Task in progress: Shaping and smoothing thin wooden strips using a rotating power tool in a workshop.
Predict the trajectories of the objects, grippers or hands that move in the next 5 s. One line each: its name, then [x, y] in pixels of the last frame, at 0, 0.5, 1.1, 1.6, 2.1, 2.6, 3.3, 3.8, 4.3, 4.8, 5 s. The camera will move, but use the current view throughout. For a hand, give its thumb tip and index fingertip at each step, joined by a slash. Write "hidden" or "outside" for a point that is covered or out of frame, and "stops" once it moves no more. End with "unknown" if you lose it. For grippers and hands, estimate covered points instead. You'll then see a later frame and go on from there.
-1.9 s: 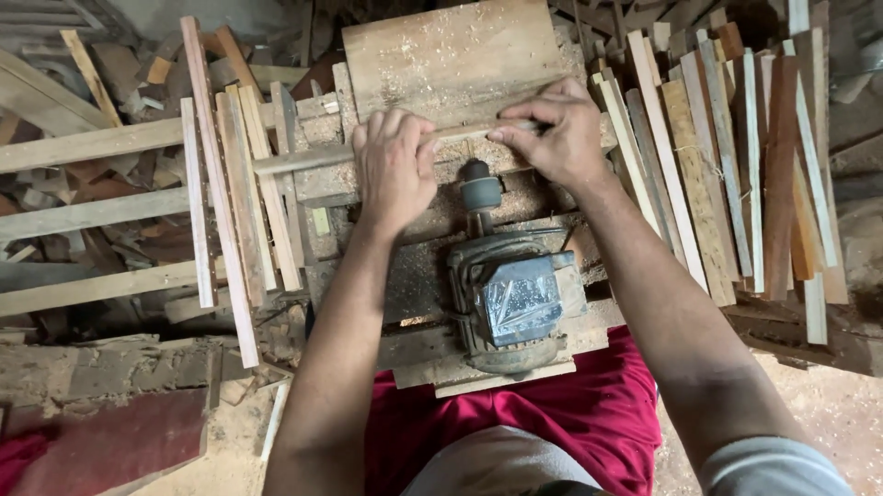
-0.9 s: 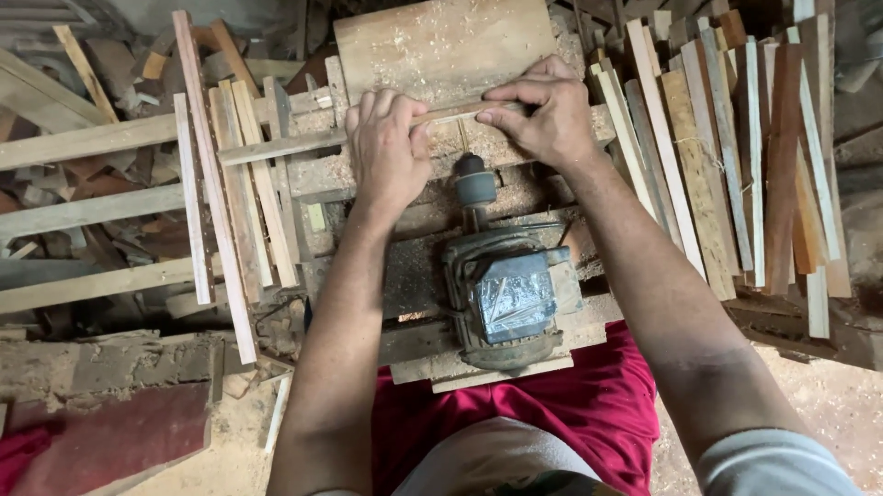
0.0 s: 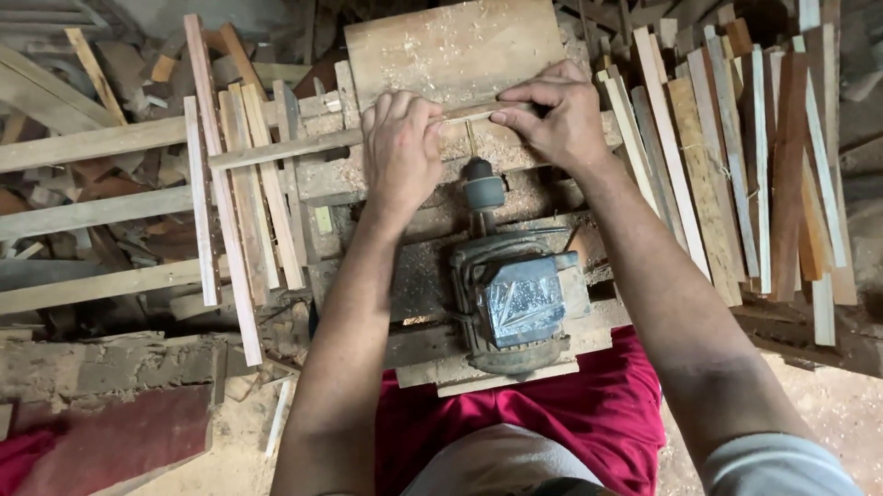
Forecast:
grey-beige wooden strip with drilled holes: [368, 134] [363, 143] [346, 133] [347, 142] [336, 138] [325, 142] [327, 155] [331, 146] [234, 142] [220, 204] [226, 205]
left hand: [431, 126]/[435, 116] [425, 138]/[433, 129] [446, 121]/[440, 112] [438, 127]/[441, 120] [432, 129]/[429, 110] [433, 125]/[440, 112] [435, 141]/[442, 134] [325, 153]/[319, 148] [231, 254]/[218, 245] [231, 254]/[211, 255] [278, 205]/[262, 192]
right hand: [494, 117]/[501, 91] [494, 127]/[501, 103] [481, 120]/[485, 93] [484, 124]/[488, 100] [484, 109]/[489, 81] [480, 119]/[482, 98] [487, 136]/[487, 119] [451, 87]/[459, 81] [180, 145]/[195, 160] [219, 220]/[216, 206] [275, 182]/[270, 178]

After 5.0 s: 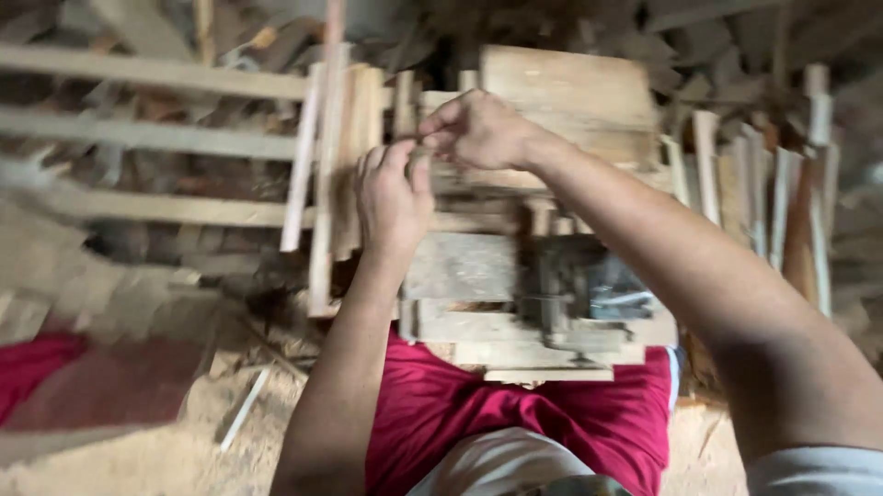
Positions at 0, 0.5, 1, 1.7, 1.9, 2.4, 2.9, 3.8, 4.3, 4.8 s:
pinkish-orange wooden strip: [713, 220] [713, 220] [713, 220] [707, 219] [710, 219] [689, 180] [638, 130] [674, 168] [730, 224] [712, 216]
white and orange wooden strip: [780, 220] [780, 220] [780, 220] [780, 220] [780, 220] [780, 220] [780, 220] [780, 220] [780, 220] [812, 222]
left hand: [425, 161]/[415, 147] [704, 193]/[710, 175] [693, 226]/[687, 215] [685, 229]/[676, 211] [686, 230]/[682, 212] [619, 125]/[620, 112] [529, 121]/[539, 110] [598, 122]/[618, 89] [714, 233]/[728, 204] [762, 217]/[748, 208]
right hand: [431, 141]/[422, 138] [727, 198]/[731, 194] [777, 237]/[780, 232] [715, 238]/[728, 239] [713, 239]/[725, 236] [702, 181]/[699, 172] [641, 130]/[635, 119] [679, 175]/[695, 170] [761, 220]/[753, 216] [819, 222]/[831, 218]

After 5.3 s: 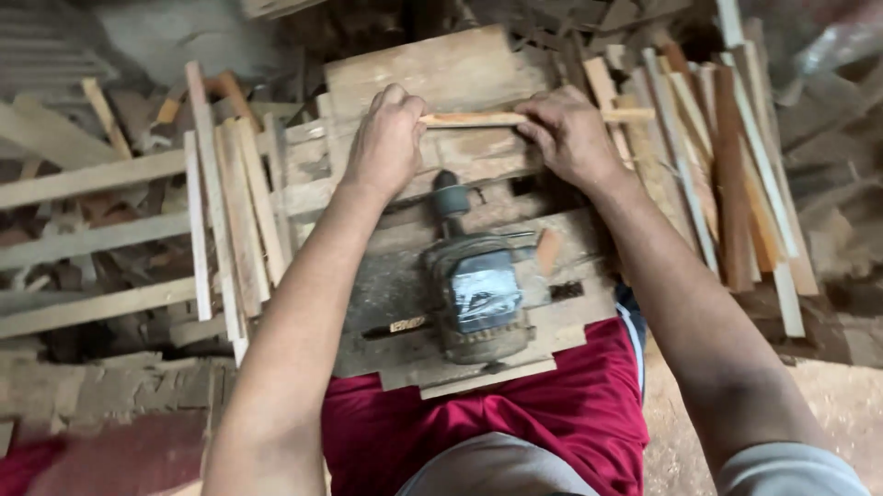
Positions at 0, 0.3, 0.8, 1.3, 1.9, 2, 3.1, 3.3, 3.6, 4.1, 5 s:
white and orange wooden strip: [531, 118] [499, 108] [510, 105] [519, 103] [521, 103] [521, 102] [524, 111] [525, 113] [526, 114] [526, 117] [508, 116]
left hand: [419, 124]/[427, 114] [408, 133]/[404, 119] [407, 137]/[411, 115] [415, 136]/[418, 122] [421, 135]/[421, 122] [420, 137]/[420, 122] [424, 143]/[423, 134] [426, 147]/[422, 136] [425, 149]/[422, 137] [425, 150]/[424, 140] [405, 147]/[405, 137]
right hand: [517, 123]/[515, 111] [474, 122]/[468, 96] [459, 110]/[459, 105] [452, 130]/[460, 106] [451, 130]/[463, 107] [450, 130]/[464, 107] [453, 136]/[469, 114] stops

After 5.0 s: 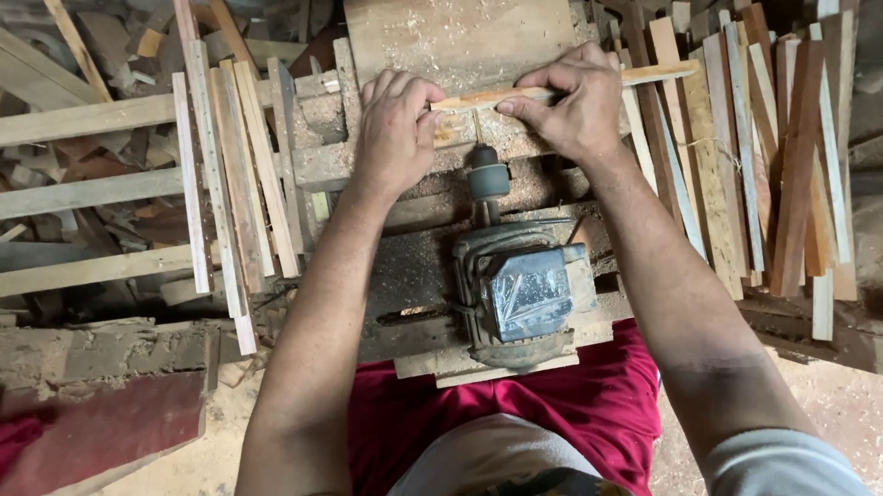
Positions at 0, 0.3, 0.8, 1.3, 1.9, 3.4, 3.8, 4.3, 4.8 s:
white and orange wooden strip: [564, 87] [565, 89] [566, 100] [553, 85] [551, 88] [526, 93] [526, 95] [527, 103] [494, 88]
left hand: [437, 116]/[440, 103] [439, 119]/[441, 106] [442, 130]/[443, 121] [443, 111]/[441, 97] [437, 113]/[438, 106] [445, 107]/[446, 97] [447, 112]/[445, 104] [443, 117]/[445, 117] [447, 103]/[440, 84]

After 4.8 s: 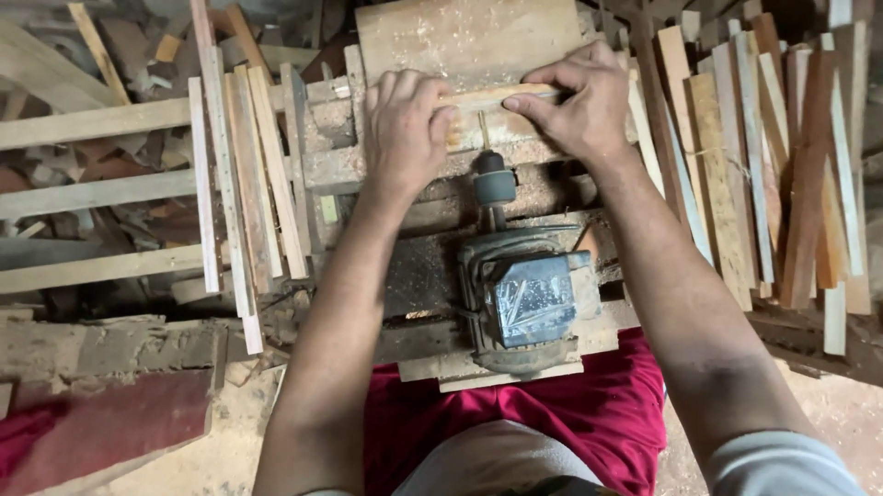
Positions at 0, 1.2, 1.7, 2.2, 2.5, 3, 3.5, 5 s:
white and orange wooden strip: [501, 95] [500, 109] [479, 103] [474, 105] [474, 111] [474, 123] [448, 107] [444, 117]
left hand: [454, 109]/[448, 91] [448, 123]/[447, 114] [450, 116]/[446, 91] [445, 116]/[448, 99] [449, 118]/[448, 112] [445, 129]/[449, 127] [446, 111]/[445, 104] [442, 121]/[444, 115]
right hand: [507, 102]/[530, 74] [511, 117]/[530, 89] [511, 107]/[531, 76] [506, 109]/[530, 77] [506, 115]/[530, 89] [513, 124]/[532, 96] [503, 110]/[517, 82] [506, 112]/[518, 93]

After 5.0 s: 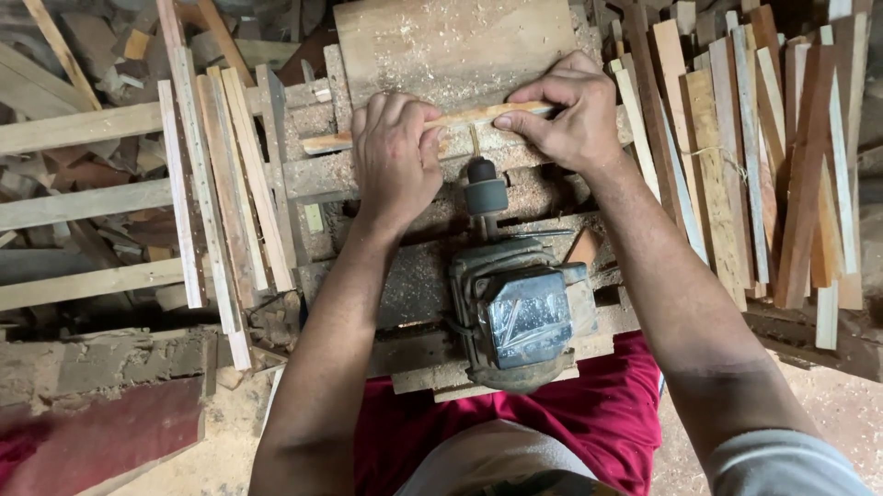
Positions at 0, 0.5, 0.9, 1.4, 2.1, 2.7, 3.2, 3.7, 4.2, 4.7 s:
white and orange wooden strip: [432, 123] [435, 130] [412, 111] [405, 120] [408, 130] [388, 119] [391, 125] [395, 134] [392, 127] [372, 128]
left hand: [430, 126]/[432, 120] [431, 133]/[434, 126] [432, 113]/[430, 94] [426, 120]/[430, 110] [428, 130]/[431, 128] [437, 113]/[432, 100] [427, 119]/[432, 114] [431, 124]/[434, 122] [417, 119]/[424, 127] [443, 111]/[436, 107]

